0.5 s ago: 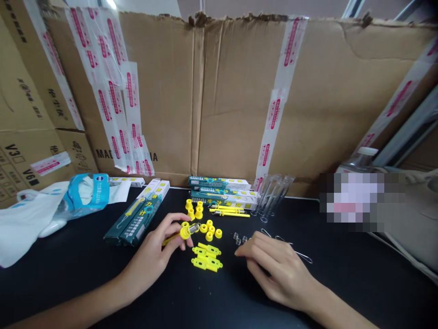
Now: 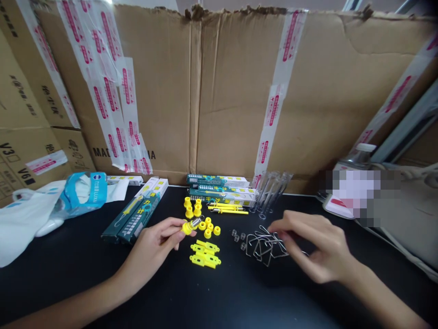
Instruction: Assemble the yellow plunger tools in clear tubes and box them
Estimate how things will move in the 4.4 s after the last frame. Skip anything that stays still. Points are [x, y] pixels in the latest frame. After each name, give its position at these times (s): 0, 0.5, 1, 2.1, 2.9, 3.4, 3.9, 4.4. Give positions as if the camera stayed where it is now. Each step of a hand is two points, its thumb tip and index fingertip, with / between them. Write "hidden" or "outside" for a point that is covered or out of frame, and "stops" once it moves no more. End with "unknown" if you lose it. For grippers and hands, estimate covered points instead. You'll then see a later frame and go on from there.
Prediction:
yellow plunger rod with collar and spring: [187, 229] [185, 225] [184, 222] [197, 235] [194, 238] [193, 238] [199, 248] [202, 255]
bent metal wire hook: [298, 251] [298, 251] [305, 253] [203, 276] [212, 280] [211, 273] [203, 291] [203, 296]
left hand: [186, 230]/[187, 230] [185, 227]/[183, 236] [186, 225]/[185, 234] [207, 229]/[201, 232] [203, 232]/[196, 233] [207, 242]/[197, 235] [210, 245]/[203, 251] [214, 250]/[205, 257]
right hand: [281, 237]/[269, 236] [289, 233]/[283, 235] [300, 257]/[300, 256] [208, 279]/[217, 271] [215, 268]/[218, 280] [213, 270]/[209, 270] [216, 296]/[202, 284] [215, 302]/[215, 313]

